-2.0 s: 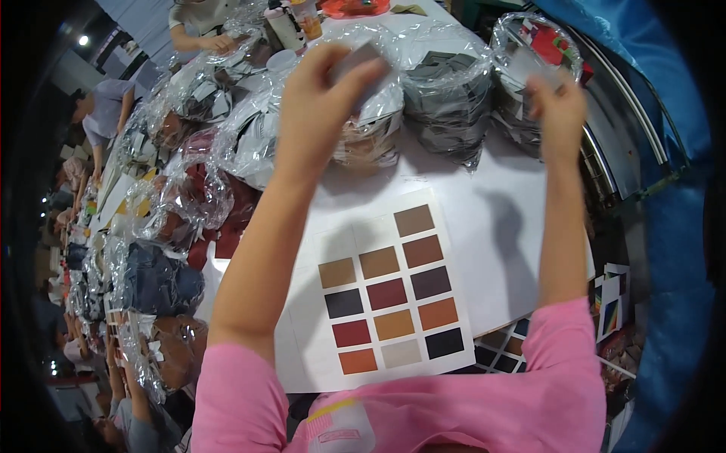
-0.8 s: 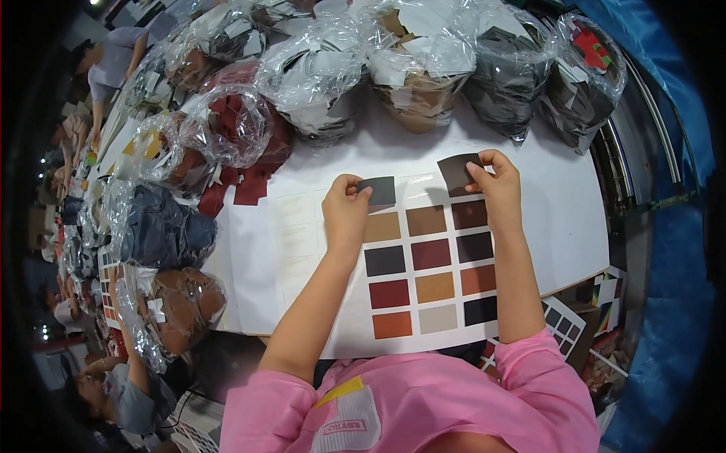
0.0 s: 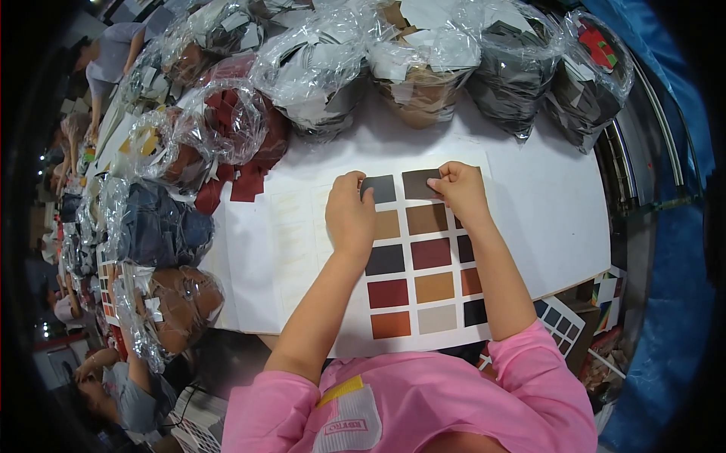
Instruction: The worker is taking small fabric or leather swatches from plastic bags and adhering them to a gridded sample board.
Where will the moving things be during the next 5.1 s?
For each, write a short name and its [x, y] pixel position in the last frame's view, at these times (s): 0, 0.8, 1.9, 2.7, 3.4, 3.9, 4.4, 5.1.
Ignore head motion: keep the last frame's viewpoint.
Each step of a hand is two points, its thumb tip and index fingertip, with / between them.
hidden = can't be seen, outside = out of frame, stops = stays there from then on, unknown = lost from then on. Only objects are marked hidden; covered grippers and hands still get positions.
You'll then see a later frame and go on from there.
brown swatch: hidden hidden [132, 309] [198, 279] [302, 230] [304, 226] [325, 223] [341, 227]
blue swatch: hidden hidden hidden [168, 179] [338, 194] stops
left hand: [367, 192]/[360, 179] [392, 222]/[382, 188] [135, 320]/[132, 321] [193, 283]/[180, 272] [292, 226]/[288, 223] [294, 224]/[290, 221] [314, 220]/[310, 216] [332, 223]/[328, 219]
right hand: [430, 183]/[437, 185] [431, 181]/[447, 162] [140, 219]/[142, 207] [177, 160]/[177, 155] [350, 183]/[351, 182] stops

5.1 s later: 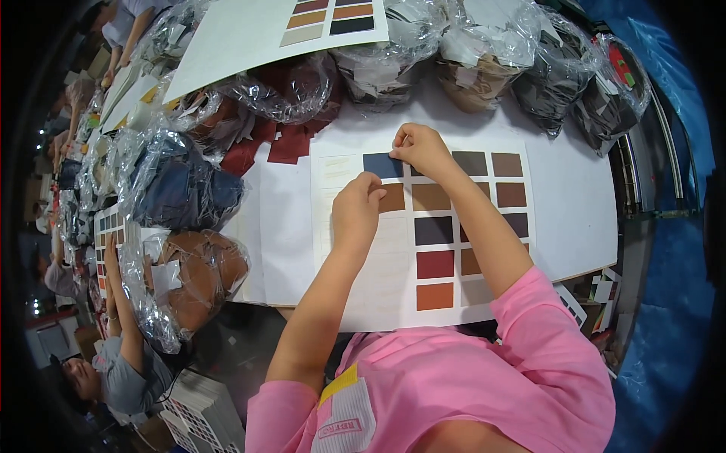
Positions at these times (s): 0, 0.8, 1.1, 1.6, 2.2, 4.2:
gray swatch: [419, 169] [419, 169] [419, 169] [418, 138] [113, 185] hidden
dark taupe swatch: [471, 163] [471, 163] [471, 163] [477, 141] [136, 170] hidden
brown swatch: [388, 197] [386, 198] [383, 196] [359, 189] [96, 243] hidden
blue swatch: [382, 165] [381, 166] [381, 166] [353, 144] [84, 214] hidden
sample board with many swatches: [417, 233] [417, 233] [417, 230] [403, 214] [168, 239] [108, 245]
left hand: [379, 192]/[375, 188] [382, 229]/[377, 202] [321, 261]/[294, 238] [271, 290]/[263, 269] [87, 293]/[71, 300] unknown
right hand: [393, 155]/[399, 150] [412, 214]/[405, 196] [510, 207]/[524, 193] [547, 214]/[539, 197] [240, 192]/[231, 189] [306, 253]/[302, 253]

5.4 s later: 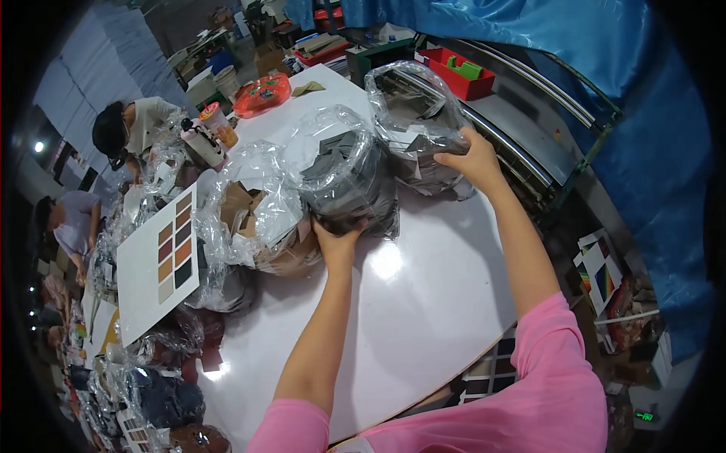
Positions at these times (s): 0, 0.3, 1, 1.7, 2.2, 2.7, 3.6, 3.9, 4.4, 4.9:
bag of taupe swatches: [420, 130] [433, 142] [465, 167] [510, 242] stops
bag of dark gray swatches: [344, 176] [349, 172] [370, 162] [435, 187] [433, 195] stops
bag of tan swatches: [261, 215] [261, 215] [261, 215] [261, 215] [261, 215] [263, 213] [319, 174] [360, 151] [384, 140] [384, 140]
bag of white-backed gray swatches: [218, 285] [218, 285] [218, 285] [218, 285] [218, 285] [220, 257] [256, 221] [286, 201] [291, 197] [291, 197]
left hand: [365, 222]/[313, 208] [364, 229]/[323, 212] [322, 177]/[346, 176] [379, 169]/[397, 176] [222, 318]/[209, 313] [207, 291]/[207, 282] [245, 248]/[240, 236] [281, 226]/[272, 212] [276, 289]/[266, 277] [201, 391]/[201, 385]
right hand: [440, 159]/[457, 138] [449, 174]/[468, 161] [465, 207]/[492, 204] [496, 308]/[545, 272] [406, 277]/[421, 242] [278, 219]/[303, 197] [358, 166]/[346, 161] [407, 133]/[404, 133] [242, 151]/[244, 132] [180, 227]/[174, 225]

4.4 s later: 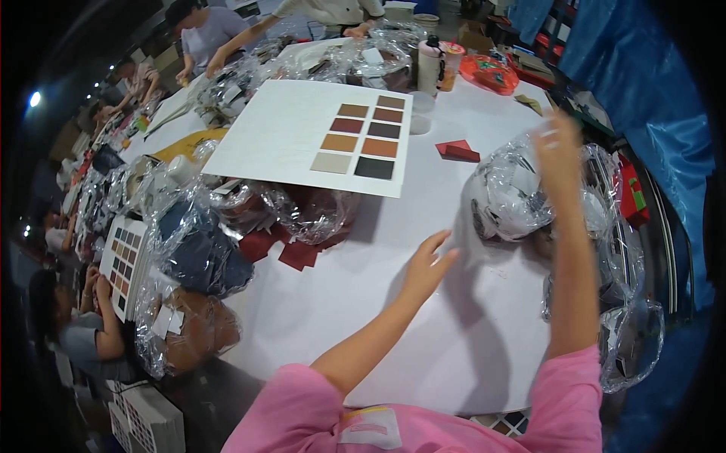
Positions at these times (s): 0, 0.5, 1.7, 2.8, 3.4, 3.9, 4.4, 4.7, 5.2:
sample board with nine swatches: [312, 134] [328, 124] [407, 348] stops
bag of dark red swatches: [315, 213] [315, 213] [339, 179] [423, 180] stops
bag of rust orange swatches: [240, 204] [240, 204] [240, 204] [240, 204] [240, 204] [240, 204] [249, 176] [307, 163] [360, 158]
pile of loose red swatches: [298, 255] [298, 255] [298, 255] [298, 255] [323, 237] [318, 242] stops
left hand: [451, 251]/[439, 231] [278, 277]/[283, 271] [266, 185]/[287, 185] [306, 217]/[283, 205] [291, 226]/[262, 226] [298, 222]/[271, 214] [266, 217]/[241, 203] [310, 215]/[296, 186] [334, 221]/[303, 209]
right hand: [535, 134]/[542, 121] [426, 127]/[415, 119] [358, 215]/[385, 188] [397, 229]/[398, 205] [342, 242]/[329, 225] [321, 207]/[327, 175] [284, 163]/[284, 153] [356, 155]/[351, 135] [396, 149]/[417, 128]

